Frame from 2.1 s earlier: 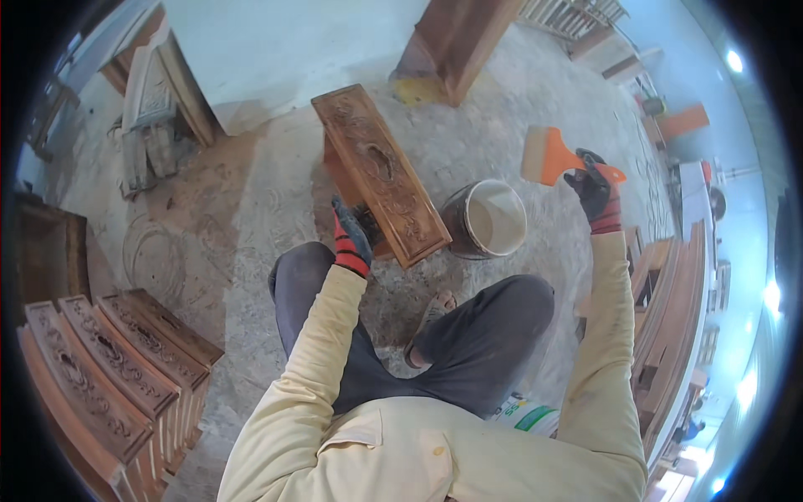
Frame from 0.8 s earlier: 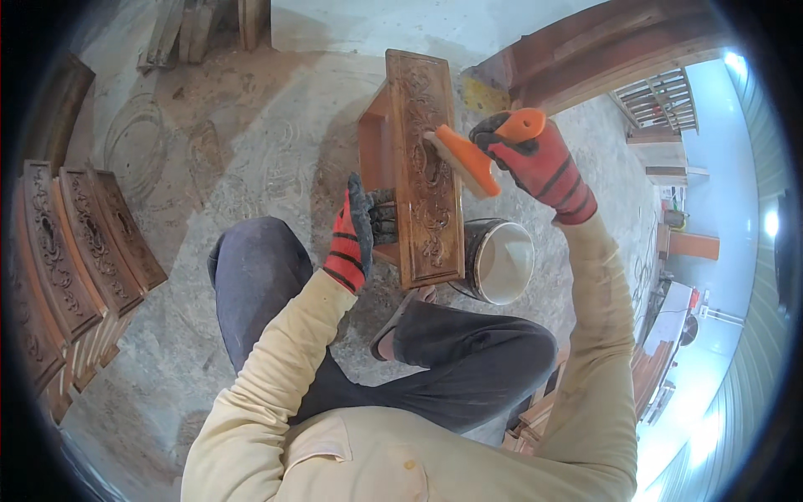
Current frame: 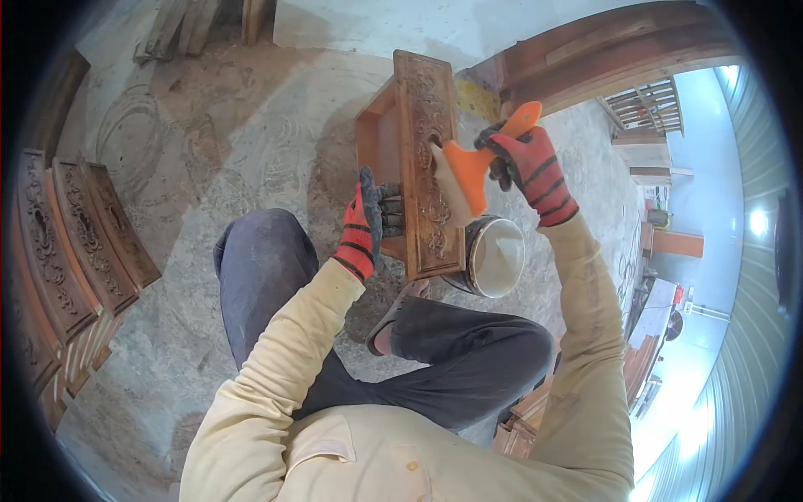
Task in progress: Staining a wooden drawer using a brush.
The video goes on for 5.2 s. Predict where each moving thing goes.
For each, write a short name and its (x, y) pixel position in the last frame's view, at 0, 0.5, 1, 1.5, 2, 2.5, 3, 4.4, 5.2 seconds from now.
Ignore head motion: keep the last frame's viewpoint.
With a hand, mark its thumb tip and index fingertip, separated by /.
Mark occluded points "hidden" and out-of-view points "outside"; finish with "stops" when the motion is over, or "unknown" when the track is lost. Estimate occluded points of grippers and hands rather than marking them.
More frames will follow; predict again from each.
orange-handled wide brush: (474, 166) (472, 149) (480, 162) (470, 145) (461, 180) (439, 50) (429, 64) (462, 103) (476, 241)
left hand: (360, 170)/(398, 190) (361, 168)/(397, 190) (362, 167)/(398, 189) (361, 169)/(397, 189) (358, 168)/(398, 189) (351, 174)/(387, 190) (355, 169)/(392, 192) (340, 178)/(375, 195) (332, 158)/(366, 172)
right hand: (491, 139)/(483, 143) (495, 125)/(489, 134) (498, 137)/(492, 143) (473, 147)/(476, 136) (493, 185)/(478, 178) (455, 54)/(453, 45) (455, 70)/(447, 59) (486, 111)/(483, 103) (504, 256)/(501, 244)

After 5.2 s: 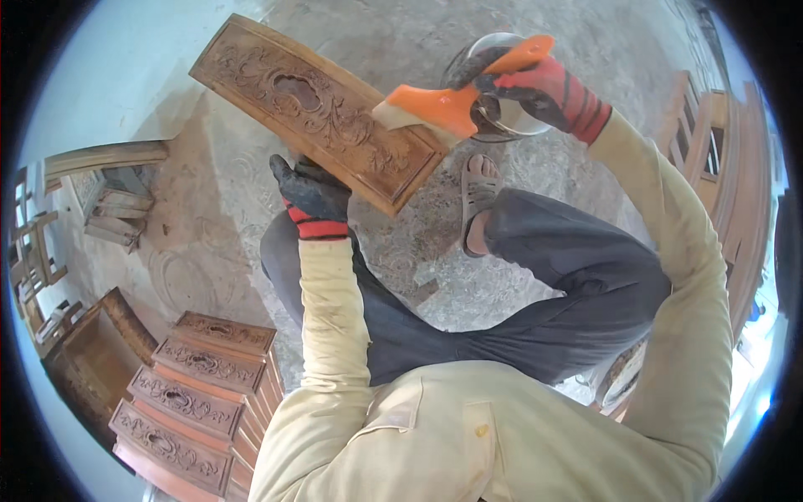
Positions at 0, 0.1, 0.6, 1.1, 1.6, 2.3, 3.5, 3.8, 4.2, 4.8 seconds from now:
orange-handled wide brush: (449, 103) (473, 113) (471, 192) (372, 270) (182, 99) (210, 86) (279, 63) (318, 56) (303, 64) (321, 81)
carved-front wooden drawer: (314, 110) (317, 104) (318, 112) (306, 124) (306, 124) (306, 124) (304, 107) (297, 110) (295, 118) (289, 123)
left hand: (272, 161)/(308, 137) (271, 155)/(308, 133) (261, 143)/(304, 113) (199, 227)/(215, 176) (191, 309)/(185, 256) (214, 252)/(228, 197) (295, 147)/(349, 115) (291, 145)/(344, 109) (287, 149)/(342, 112) (280, 151)/(337, 111)
right hand: (501, 91)/(483, 81) (523, 117)/(506, 104) (508, 232)/(504, 204) (403, 283)/(365, 262) (187, 115)/(188, 87) (194, 93)/(211, 67) (311, 48)/(283, 49) (315, 49)/(320, 43) (273, 27)/(300, 26) (322, 67)/(317, 59)

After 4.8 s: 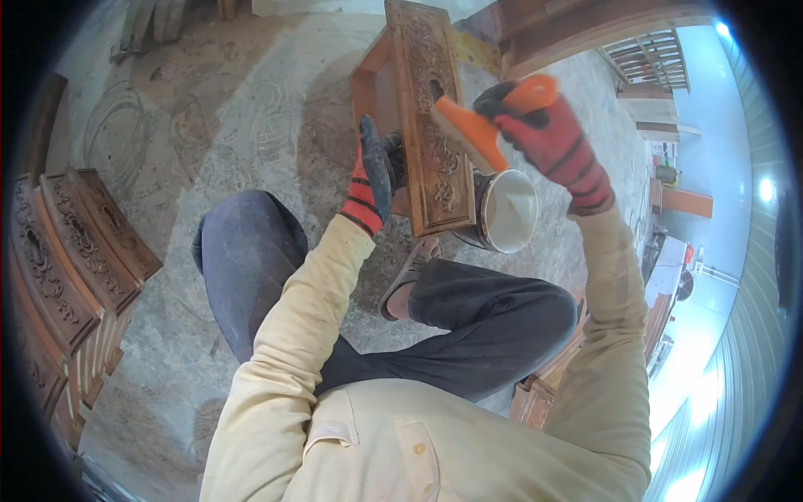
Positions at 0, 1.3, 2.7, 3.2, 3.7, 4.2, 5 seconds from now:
orange-handled wide brush: (482, 123) (496, 234) (455, 55) (466, 54) (470, 88) (477, 92) (490, 75)
carved-front wooden drawer: (417, 115) (428, 127) (422, 114) stops
right hand: (499, 121)/(492, 111) (521, 244)/(509, 222) (470, 43)/(468, 36) (484, 57)/(484, 49) (472, 73)/(489, 83) (486, 59)/(493, 80) (489, 51)/(493, 65)

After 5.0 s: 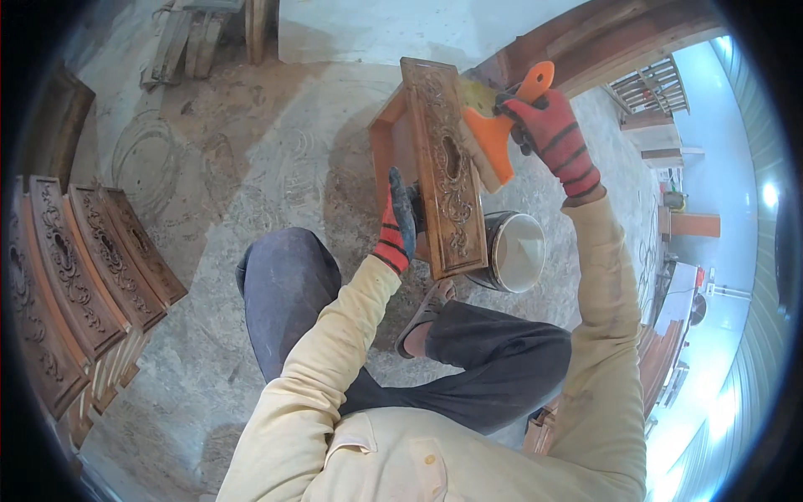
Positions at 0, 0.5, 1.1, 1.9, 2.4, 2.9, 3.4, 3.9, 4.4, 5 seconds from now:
orange-handled wide brush: (497, 132) (517, 156) (587, 231) (577, 239) (569, 238) (594, 242) (599, 249) (597, 247) (586, 227) (517, 181)
carved-front wooden drawer: (434, 166) (434, 166) (436, 165) (443, 156) (445, 146) (489, 117) (511, 111) (505, 106) (494, 107) (494, 107)
left hand: (392, 171)/(433, 182) (389, 170)/(429, 179) (387, 144)/(429, 154) (406, 124)/(428, 125) (413, 110)/(428, 111) (466, 76)/(479, 80) (491, 71)/(500, 76) (483, 69)/(494, 75) (440, 74)/(451, 88) unknown
right hand: (496, 109)/(499, 121) (536, 139)/(528, 147) (604, 233)/(599, 226) (594, 234)/(588, 230) (569, 223)/(567, 210) (586, 239)/(585, 220) (592, 247)/(592, 228) (592, 243)/(593, 224) (600, 228)/(594, 204) (529, 172)/(518, 149)

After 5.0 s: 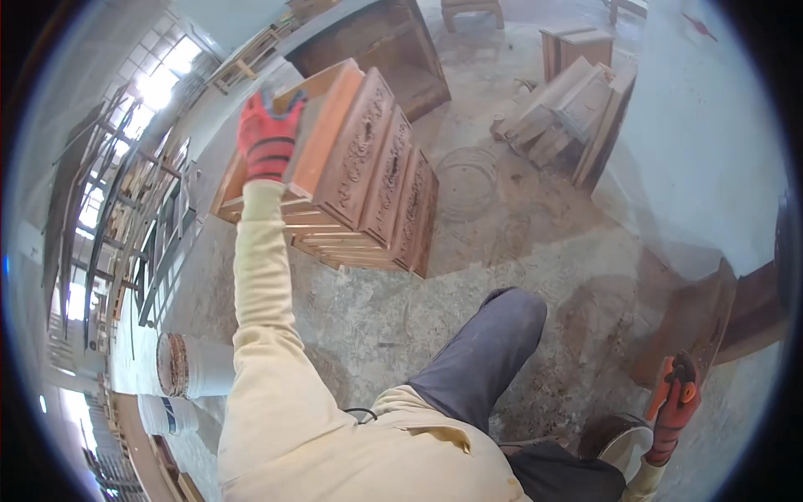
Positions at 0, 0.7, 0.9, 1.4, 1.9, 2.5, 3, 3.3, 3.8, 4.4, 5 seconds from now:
orange-handled wide brush: (665, 387) (632, 348) (625, 341) (630, 344) (690, 377) (640, 320) (624, 355) (609, 374) (626, 362) (680, 399) (655, 258)
carved-front wooden drawer: (291, 136) (296, 140) (287, 144) (267, 104) (522, 89) (612, 267) (618, 281) (592, 312) (571, 344) (575, 356) (585, 359)
left hand: (298, 104)/(264, 97) (241, 181)/(257, 188) (258, 209)/(248, 207) (166, 131)/(163, 140) (356, 24)/(324, 11) (608, 274)/(602, 233) (575, 336)/(571, 288) (538, 358)/(543, 326) (575, 323)/(564, 324) (585, 332)/(581, 326) (589, 340)/(577, 331)
right hand: (676, 385)/(681, 364) (628, 355)/(632, 333) (623, 346)/(628, 327) (624, 347)/(631, 334) (721, 341)/(719, 328) (674, 257)/(658, 269) (641, 301)/(634, 313) (614, 333)/(611, 338) (616, 372)/(615, 377) (695, 418)/(697, 405) (671, 238)/(667, 243)

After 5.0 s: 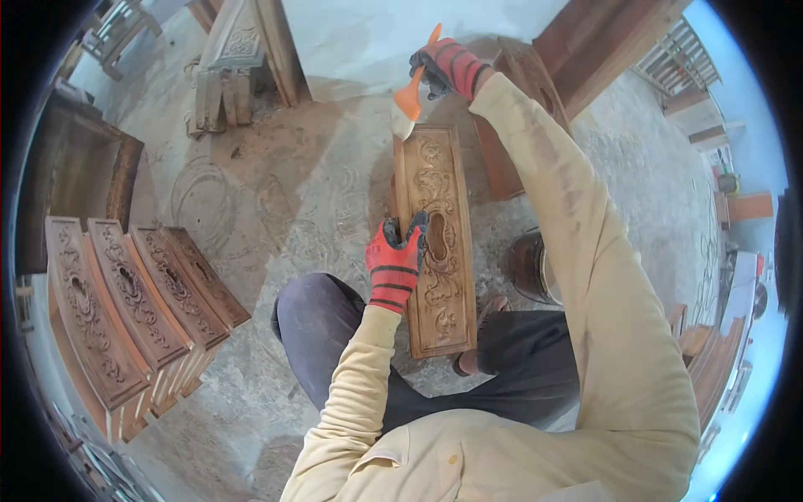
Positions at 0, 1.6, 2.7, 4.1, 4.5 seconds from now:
orange-handled wide brush: (412, 93) (522, 314) (496, 269) (371, 155) (447, 326)
carved-front wooden drawer: (434, 238) (431, 204) (434, 199) (461, 201) (458, 204)
left hand: (417, 226)/(398, 229) (408, 175)/(403, 197) (418, 273)/(431, 280) (435, 265)/(449, 256) (430, 266)/(443, 257)
right hand: (413, 60)/(413, 68) (527, 347)/(538, 326) (529, 275)/(513, 251) (379, 161)/(372, 150) (472, 349)/(446, 330)

